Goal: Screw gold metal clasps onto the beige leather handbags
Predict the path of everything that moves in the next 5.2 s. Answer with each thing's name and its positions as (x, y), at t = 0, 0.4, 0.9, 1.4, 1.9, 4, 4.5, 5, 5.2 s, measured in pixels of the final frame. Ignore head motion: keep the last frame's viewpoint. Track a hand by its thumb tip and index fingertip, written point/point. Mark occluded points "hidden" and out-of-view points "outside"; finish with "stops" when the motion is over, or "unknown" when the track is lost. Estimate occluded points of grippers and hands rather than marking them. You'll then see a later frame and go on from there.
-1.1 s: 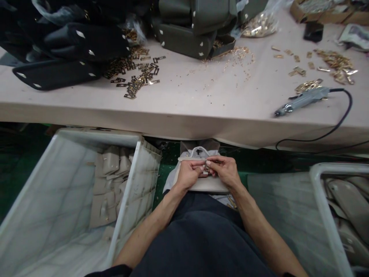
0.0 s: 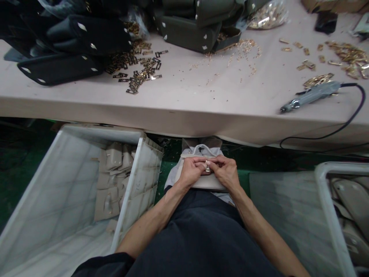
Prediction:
beige leather handbag: (206, 178) (205, 178) (203, 177) (209, 177) (211, 177) (174, 172) (192, 168) (184, 168) (181, 169)
gold metal clasp piece: (208, 165) (207, 164) (204, 165) (207, 156) (210, 158) hidden hidden hidden hidden
slotted gold clasp plate: hidden hidden hidden hidden hidden hidden (139, 70) (131, 67) (144, 93)
right hand: (208, 162)/(207, 161) (206, 162)/(208, 162) (207, 168)/(202, 164) (211, 154)/(210, 157) (211, 156)/(211, 157) (194, 149)/(198, 155) (145, 72)/(143, 69) (133, 68)/(134, 68) (143, 97)/(147, 97)

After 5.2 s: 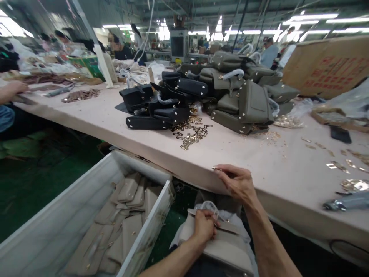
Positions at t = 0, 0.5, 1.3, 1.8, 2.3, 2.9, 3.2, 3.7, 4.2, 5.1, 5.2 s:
beige leather handbag: (218, 241) (244, 260) (241, 255) (239, 256) (239, 257) (243, 256) stops
slotted gold clasp plate: (216, 168) (245, 223) (242, 225) (240, 224) (240, 224) (243, 227) (243, 229) (242, 229) (241, 230) stops
left hand: (220, 214)/(218, 218) (244, 227)/(245, 234) (244, 230)/(247, 232) (242, 231)/(245, 230) (242, 231)/(246, 232) (245, 230)/(248, 234) (249, 230)/(249, 237) stops
right hand: (217, 171)/(215, 169) (247, 225)/(245, 215) (244, 222)/(242, 221) (243, 221)/(241, 221) (242, 222)/(241, 222) (247, 226)/(241, 221) (249, 232)/(241, 223) (245, 230)/(239, 221) stops

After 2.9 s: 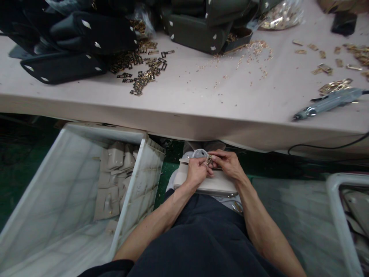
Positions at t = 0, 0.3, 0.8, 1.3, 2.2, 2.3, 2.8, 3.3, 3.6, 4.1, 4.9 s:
right hand: (212, 158)/(209, 155) (213, 162)/(208, 157) (211, 161)/(206, 155) (209, 160)/(204, 154) (211, 160)/(205, 155) (211, 160)/(205, 155) (211, 162)/(206, 156) (210, 164)/(206, 159) (209, 163)/(206, 159) (208, 160)/(205, 158) (206, 162)/(201, 157)

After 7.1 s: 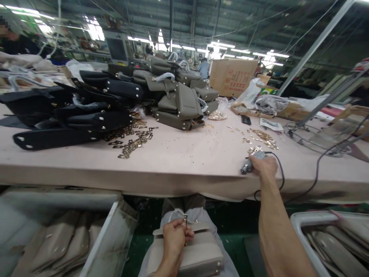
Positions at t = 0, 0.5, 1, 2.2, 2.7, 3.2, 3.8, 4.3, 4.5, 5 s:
beige leather handbag: (189, 251) (189, 251) (186, 244) (183, 244) (184, 245) (185, 248) stops
grey corded electric screwdriver: (253, 161) (248, 158) (219, 150) (213, 150) (214, 150) (214, 150) (215, 151) (215, 150) (216, 151) (219, 151)
right hand: (249, 156)/(258, 156) (254, 149)/(254, 148) (223, 142)/(225, 145) (217, 142)/(219, 145) (217, 141)/(219, 144) (217, 141)/(219, 144) (219, 140)/(220, 144) (219, 140)/(220, 145) (219, 141)/(220, 145) (222, 142)/(223, 146)

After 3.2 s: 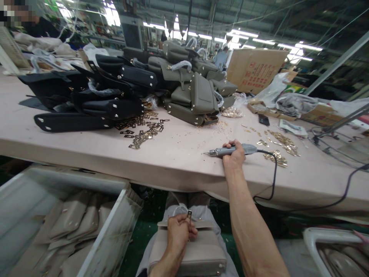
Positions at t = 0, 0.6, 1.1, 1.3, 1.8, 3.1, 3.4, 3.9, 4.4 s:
grey corded electric screwdriver: (232, 151) (233, 152) (234, 151) (234, 152) (237, 153) (236, 153) (221, 151) stops
right hand: (235, 141)/(237, 144) (237, 141)/(238, 145) (238, 140)/(238, 145) (237, 141)/(238, 146) (240, 143)/(241, 147) (238, 145)/(241, 148) (224, 142)/(226, 145) stops

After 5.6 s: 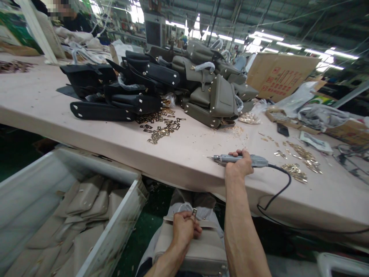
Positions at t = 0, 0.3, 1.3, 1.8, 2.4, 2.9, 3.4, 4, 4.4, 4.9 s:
gold metal clasp piece: (194, 214) (195, 213) (195, 214) (194, 214) (197, 217) (197, 221) (197, 220) (198, 224) (198, 226) (200, 219)
slotted gold clasp plate: (194, 212) (195, 212) (195, 212) (194, 213) (197, 215) (198, 219) (197, 218) (198, 222) (199, 224) (200, 218)
grey corded electric screwdriver: (240, 160) (241, 160) (241, 160) (241, 161) (257, 190) (236, 217) (228, 216) (222, 215) (219, 211) (285, 179)
left hand: (198, 212)/(198, 219) (198, 214)/(198, 219) (198, 214)/(197, 219) (198, 214)/(198, 219) (200, 218)/(200, 223) (200, 220)/(201, 223) (200, 220)/(201, 222) (201, 224)/(202, 226) (201, 226)/(204, 228) (203, 219)/(203, 224)
right hand: (243, 151)/(246, 155) (243, 151)/(246, 155) (243, 151)/(246, 156) (243, 152)/(246, 155) (255, 178)/(257, 183) (228, 201)/(231, 203) (220, 201)/(221, 204) (208, 205)/(212, 205) (204, 205)/(207, 204) (285, 166)/(288, 169)

